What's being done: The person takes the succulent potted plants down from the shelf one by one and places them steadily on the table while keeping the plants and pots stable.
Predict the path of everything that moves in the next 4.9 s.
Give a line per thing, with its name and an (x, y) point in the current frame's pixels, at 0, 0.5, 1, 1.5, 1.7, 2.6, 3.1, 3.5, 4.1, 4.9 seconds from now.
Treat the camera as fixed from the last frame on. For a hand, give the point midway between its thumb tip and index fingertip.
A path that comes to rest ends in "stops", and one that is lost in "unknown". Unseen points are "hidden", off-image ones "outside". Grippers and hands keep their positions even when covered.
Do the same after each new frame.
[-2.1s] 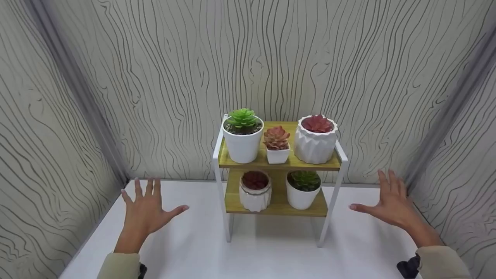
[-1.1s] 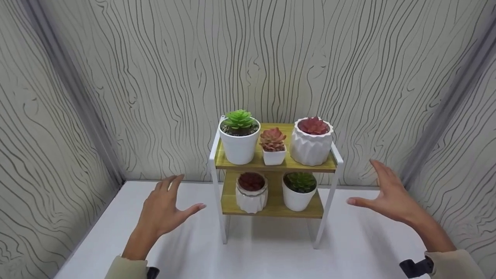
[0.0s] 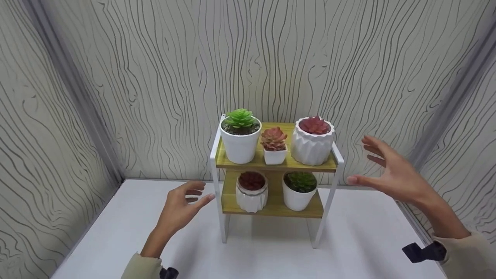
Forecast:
left hand: (216, 196) (222, 194) (224, 192) stops
right hand: (363, 163) (354, 153) (345, 144) (328, 144) (324, 143) (325, 135) (318, 140) stops

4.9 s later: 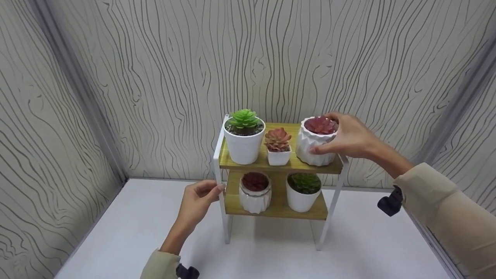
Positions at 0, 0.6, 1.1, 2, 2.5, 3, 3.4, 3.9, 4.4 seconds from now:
dark red succulent in large white faceted pot: (318, 143) (321, 139) (325, 142) (349, 147) (360, 169) (375, 183) (386, 189) (389, 196) (381, 197)
right hand: (321, 143) (324, 140) (329, 144) (352, 152) (364, 174) (380, 187) (390, 194) (392, 200) (385, 201)

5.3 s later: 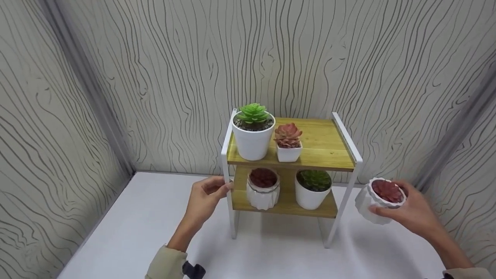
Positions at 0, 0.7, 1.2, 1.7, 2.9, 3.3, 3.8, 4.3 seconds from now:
dark red succulent in large white faceted pot: (381, 200) (363, 202) (361, 206) (357, 210) stops
right hand: (385, 203) (366, 204) (364, 208) stops

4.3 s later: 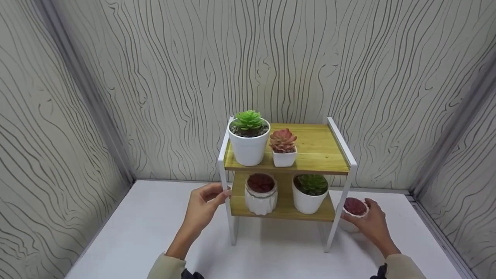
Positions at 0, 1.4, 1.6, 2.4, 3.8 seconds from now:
right hand: (359, 213) (367, 204) (368, 203) (373, 196) (381, 190)

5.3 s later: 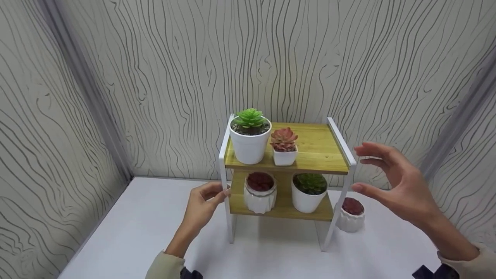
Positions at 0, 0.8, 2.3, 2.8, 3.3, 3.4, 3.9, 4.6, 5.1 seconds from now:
right hand: (363, 174) (336, 161) (303, 151) (291, 159) (287, 160) stops

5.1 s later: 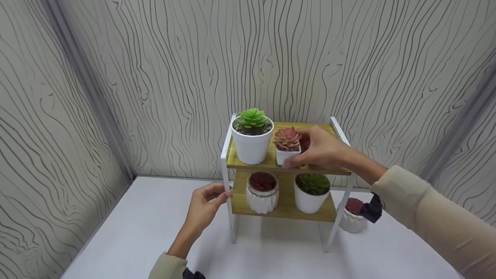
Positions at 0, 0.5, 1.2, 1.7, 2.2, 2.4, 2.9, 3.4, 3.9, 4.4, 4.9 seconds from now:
pink succulent in small square white pot: (288, 147) (293, 150) (309, 147) (318, 155) (328, 161) (334, 164) (347, 173) (369, 175) (382, 183) (396, 188) (400, 198)
right hand: (289, 162) (294, 164) (309, 162) (319, 170) (331, 176) (335, 180) (348, 189) (368, 190) (382, 195) (395, 200) (399, 208)

